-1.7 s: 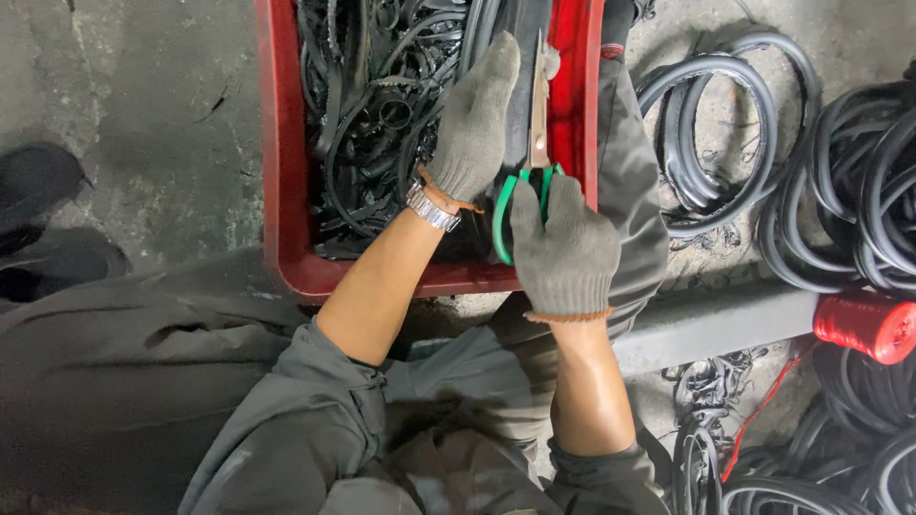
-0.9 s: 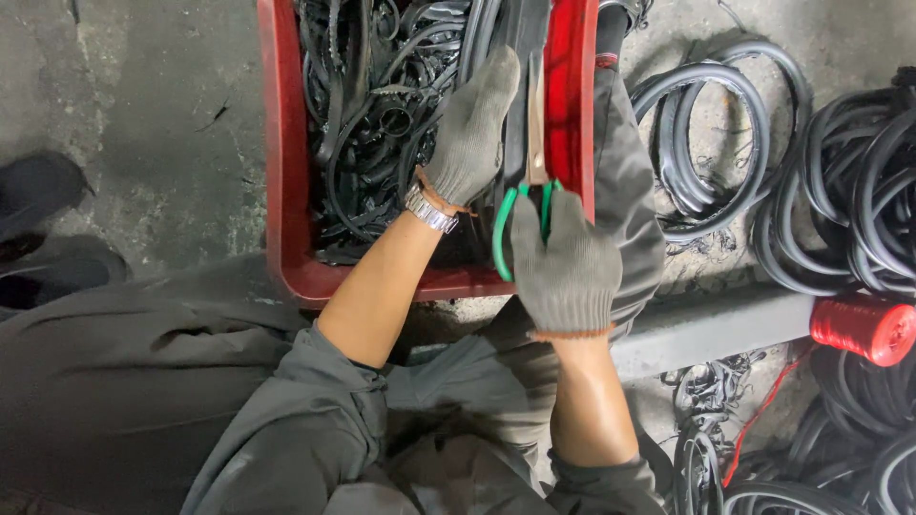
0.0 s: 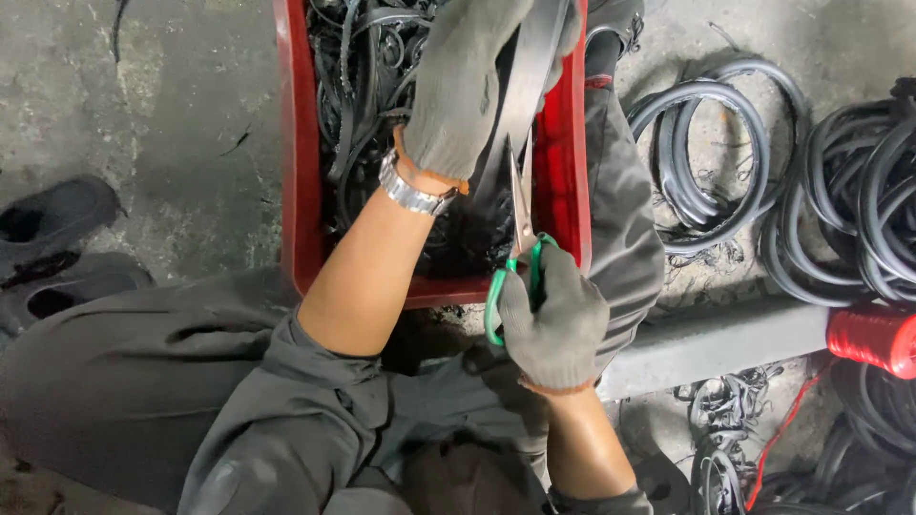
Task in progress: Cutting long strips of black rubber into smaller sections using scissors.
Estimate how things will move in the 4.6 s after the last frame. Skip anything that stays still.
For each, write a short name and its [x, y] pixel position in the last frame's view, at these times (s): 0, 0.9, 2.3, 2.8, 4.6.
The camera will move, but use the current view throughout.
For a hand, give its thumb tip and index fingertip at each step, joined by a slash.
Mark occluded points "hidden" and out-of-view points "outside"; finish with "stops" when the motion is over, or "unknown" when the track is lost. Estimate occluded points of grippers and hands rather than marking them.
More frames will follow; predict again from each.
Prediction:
green-handled scissors: [524, 236] [489, 160] [508, 163] [505, 203] hidden
black rubber ring: [527, 79] [477, 95] [489, 101] [494, 101] [340, 165]
left hand: [514, 33]/[540, 42] [458, 55]/[497, 51] [473, 60]/[505, 37] [480, 58]/[517, 41] outside
right hand: [509, 270]/[529, 259] [472, 183]/[497, 196] [496, 187]/[515, 201] [492, 232]/[515, 240] [559, 183]/[569, 145]

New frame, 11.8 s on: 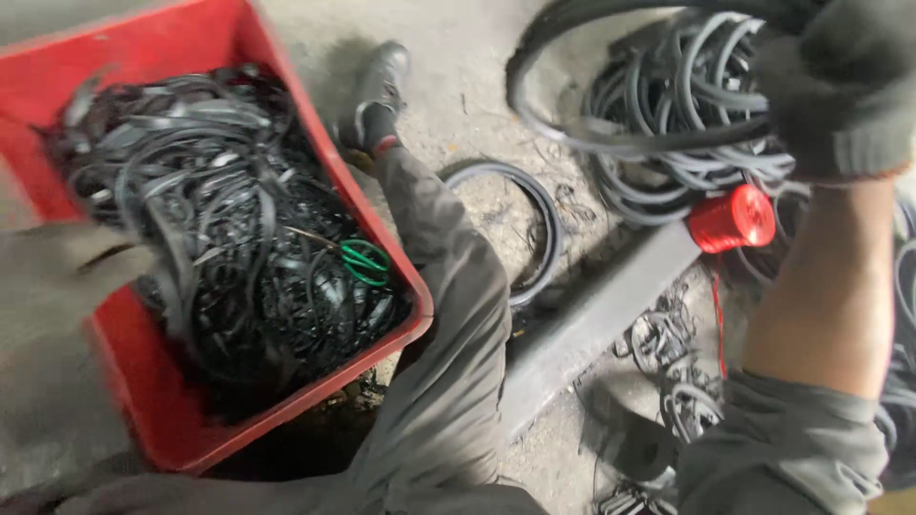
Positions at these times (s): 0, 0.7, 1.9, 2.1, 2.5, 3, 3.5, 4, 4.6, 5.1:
black rubber ring: [658, 79] [124, 232] [202, 235] [183, 254] [185, 255] [177, 241] [222, 236] [190, 229] [164, 233] [182, 237]
left hand: [85, 261]/[81, 247] outside/[43, 134] [195, 214]/[232, 200] [167, 208]/[195, 191] [134, 208]/[177, 188] [190, 213]/[230, 197] [234, 220]/[261, 206] [197, 208]/[236, 202] [207, 201]/[236, 201] [204, 211]/[253, 243]
right hand: [844, 71]/[851, 75] [167, 129]/[206, 144] [174, 273]/[228, 250] [194, 320]/[207, 308] [228, 327]/[278, 298] [217, 309]/[253, 293] [247, 317]/[314, 266] [213, 314]/[279, 258] [199, 310]/[235, 296] [278, 312]/[281, 308]

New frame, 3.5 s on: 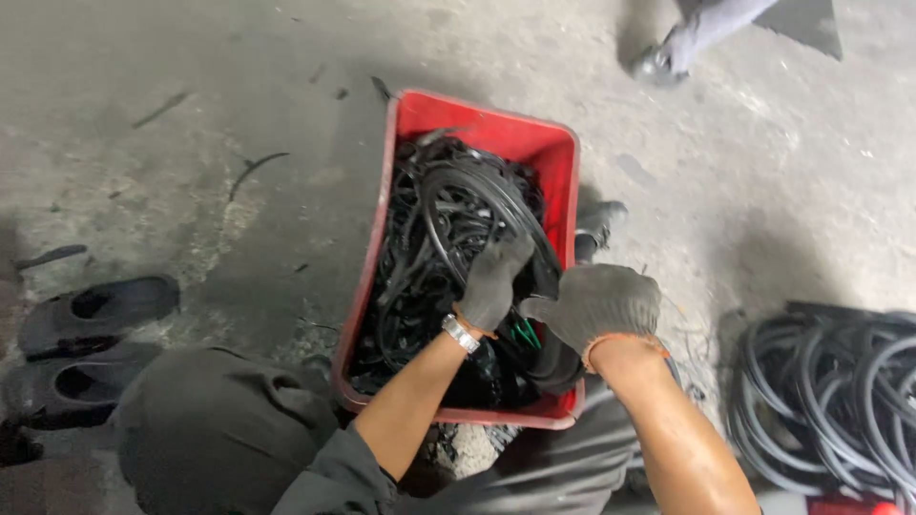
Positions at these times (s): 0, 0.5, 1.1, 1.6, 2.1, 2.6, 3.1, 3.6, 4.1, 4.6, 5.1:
black rubber ring: [522, 250] [521, 236] [505, 229] [516, 238] [523, 224] [527, 215] [529, 213] [488, 182] [487, 186] [500, 223] [442, 204]
thin black rubber strip: hidden hidden hidden hidden hidden hidden [517, 343] [519, 314] [503, 297] [500, 319] [496, 342]
left hand: [526, 245]/[537, 247] [522, 227]/[533, 236] [525, 226]/[529, 235] [542, 232]/[533, 265] [539, 232]/[547, 218] [540, 214]/[541, 221] [558, 205]/[549, 231] [473, 123]/[482, 136] [454, 115]/[462, 125] [515, 222]/[535, 230] [401, 85]/[429, 104]
right hand: [522, 307]/[576, 304] [521, 292]/[576, 285] [520, 285]/[540, 290] [541, 317]/[546, 316] [525, 364]/[525, 362] [527, 302]/[563, 318] [481, 402]/[485, 395] [466, 391]/[480, 395] [499, 296]/[524, 291] [539, 278]/[545, 301] [556, 420]/[551, 424]

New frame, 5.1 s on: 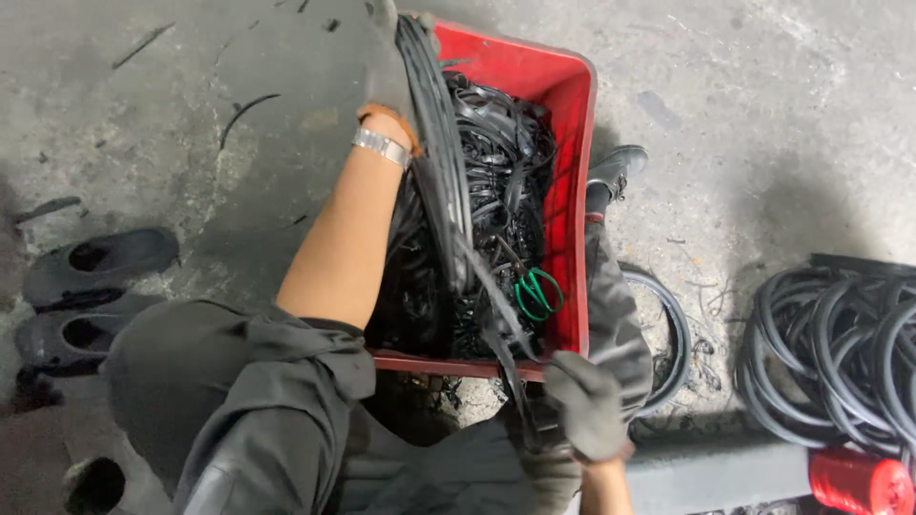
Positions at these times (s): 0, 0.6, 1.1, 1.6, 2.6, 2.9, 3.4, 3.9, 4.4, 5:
green-handled scissors: [527, 280] [527, 280] [527, 280] [527, 280] [527, 280] [527, 280] [527, 280] [537, 290] [549, 322] [552, 343]
black rubber ring: [437, 150] [437, 166] [503, 173] [544, 197] [731, 307] [780, 336] [609, 209] [478, 208] [526, 198] [512, 224]
thin black rubber strip: [497, 298] [616, 410] hidden hidden [477, 221] [477, 221] hidden hidden hidden hidden
left hand: [386, 8]/[420, 32] [385, 41]/[432, 57] [480, 80]/[513, 108] [512, 171]/[512, 174] unknown
right hand: [553, 378]/[547, 382] [758, 328]/[750, 325] [528, 223]/[554, 230] [621, 234]/[614, 240] unknown

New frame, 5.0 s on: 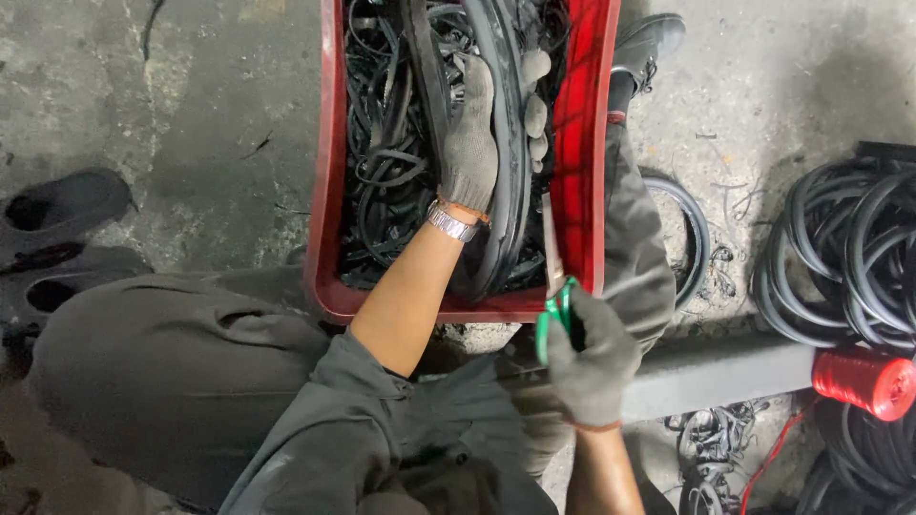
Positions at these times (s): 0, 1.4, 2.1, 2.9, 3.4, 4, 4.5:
green-handled scissors: [555, 283] [572, 290] [552, 302] [537, 288] [566, 284] [552, 293] [552, 283]
black rubber ring: [504, 143] [525, 139] [529, 161] [537, 161] [560, 167] [555, 169] [547, 166]
left hand: [468, 64]/[543, 64] [482, 23]/[575, 42] [497, 71]/[568, 79] [509, 74]/[552, 101] [536, 79]/[572, 103] [526, 80]/[572, 121] [513, 90]/[562, 110]
right hand: [550, 309]/[563, 296] [558, 323]/[579, 293] [538, 330]/[568, 304] [515, 314]/[563, 294] [544, 311]/[583, 296] [529, 321]/[577, 302] [528, 306]/[570, 295]

